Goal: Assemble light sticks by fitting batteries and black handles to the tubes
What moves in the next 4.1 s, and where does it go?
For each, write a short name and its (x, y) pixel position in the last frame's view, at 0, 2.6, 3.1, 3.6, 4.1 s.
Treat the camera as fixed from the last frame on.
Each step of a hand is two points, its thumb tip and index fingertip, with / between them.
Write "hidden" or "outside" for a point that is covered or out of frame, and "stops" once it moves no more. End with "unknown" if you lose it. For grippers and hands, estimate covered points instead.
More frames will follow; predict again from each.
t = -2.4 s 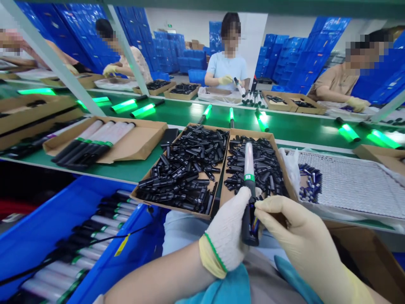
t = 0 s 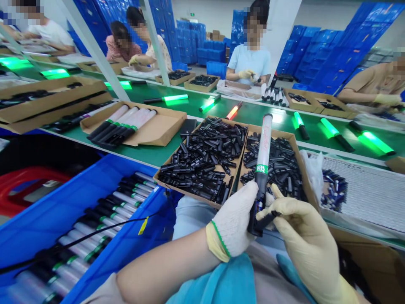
light stick with black handle: (130, 128) hidden (223, 151) (279, 179) (268, 183)

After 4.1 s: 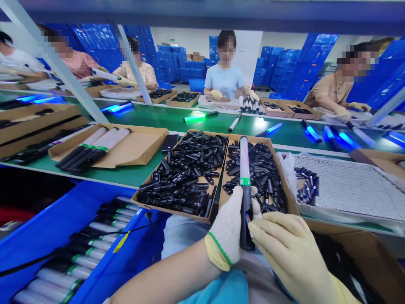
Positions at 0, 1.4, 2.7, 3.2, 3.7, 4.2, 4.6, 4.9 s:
light stick with black handle: (246, 189) (249, 195) (246, 193) (253, 200) (253, 200) (206, 174) (150, 170) (195, 179)
blue battery: (248, 220) (247, 230) hidden hidden hidden hidden hidden hidden
left hand: (241, 187)/(256, 190) (248, 192)/(262, 197) (243, 186)/(258, 195) (250, 194)/(265, 204) (255, 193)/(262, 201) (200, 172)/(215, 173) (146, 170)/(165, 167) (192, 177)/(204, 186)
right hand: (261, 235)/(250, 228) (303, 188)/(304, 190) (300, 181)/(298, 185) (301, 177)/(305, 179) (275, 233)/(255, 236) (245, 196)/(230, 186) (200, 182)/(204, 180) (209, 186)/(203, 183)

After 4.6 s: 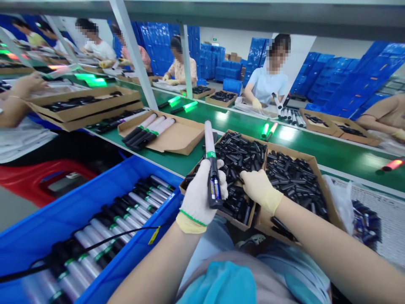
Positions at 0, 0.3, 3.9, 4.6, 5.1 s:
light stick with black handle: (211, 162) (246, 181) hidden hidden hidden
light stick with black handle: (153, 133) (153, 133) (305, 201) (292, 197) (309, 210)
left hand: (209, 161)/(223, 162) (244, 178)/(254, 190) (308, 201)/(319, 218) (301, 206)/(313, 211) (320, 214)/(328, 225)
right hand: (239, 183)/(241, 181) (267, 193)/(257, 187) (371, 222)/(369, 223) (347, 271)/(323, 252) (345, 214)/(352, 214)

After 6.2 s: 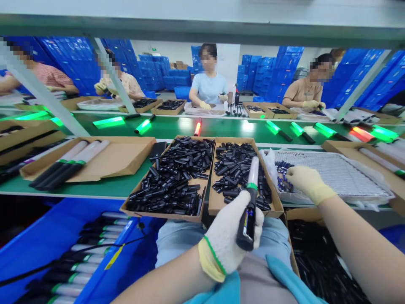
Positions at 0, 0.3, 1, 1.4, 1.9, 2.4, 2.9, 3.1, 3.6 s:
light stick with black handle: (251, 198) (247, 199) (231, 193) (203, 182) (42, 219) (84, 206) (149, 192) (166, 190) (177, 186)
black battery cover: hidden hidden hidden hidden hidden hidden (174, 210) (184, 211) (221, 182)
left hand: (245, 190)/(255, 206) (244, 194)/(254, 210) (231, 190)/(233, 203) (201, 185)/(207, 189) (52, 224)/(65, 225) (82, 212)/(96, 215) (145, 197)/(156, 210) (161, 196)/(174, 210) (174, 193)/(189, 195)
right hand: (285, 176)/(289, 179) (275, 179)/(280, 177) (247, 215)/(238, 227) (216, 225)/(192, 216) (169, 173)/(169, 174) (173, 192)/(173, 195) (171, 206)/(171, 194) (185, 207)/(184, 194) (222, 178)/(223, 173)

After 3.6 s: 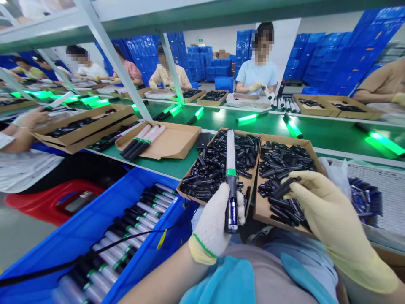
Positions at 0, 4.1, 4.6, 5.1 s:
light stick with black handle: (146, 142) (146, 142) (177, 148) (220, 157)
left hand: (229, 186)/(241, 190) (179, 155)/(178, 145) unknown

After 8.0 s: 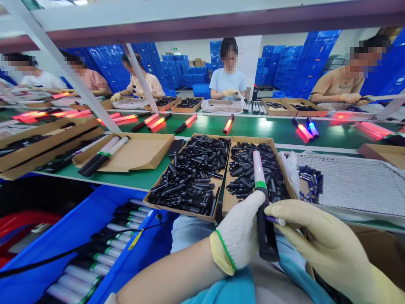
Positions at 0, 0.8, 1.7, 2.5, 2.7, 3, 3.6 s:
light stick with black handle: (261, 198) (254, 188) (264, 195) (262, 195) (255, 195) (249, 192) (252, 192)
blue battery: (275, 220) (259, 224) (259, 227) (260, 234) (256, 232) (248, 231) (249, 234)
blue battery: hidden hidden hidden (270, 236) (261, 233) (253, 232) (254, 235)
left hand: (264, 190)/(273, 198) (257, 189)/(269, 198) (261, 189)/(270, 206) (263, 193)/(272, 198) (259, 191)/(270, 199) (253, 191)/(265, 207) (252, 193)/(266, 207)
right hand: (284, 226)/(273, 216) (281, 242)/(262, 223) (301, 198)/(304, 196) (275, 226)/(263, 229) (268, 225)/(258, 219) (286, 212)/(273, 199) (286, 190)/(282, 184)

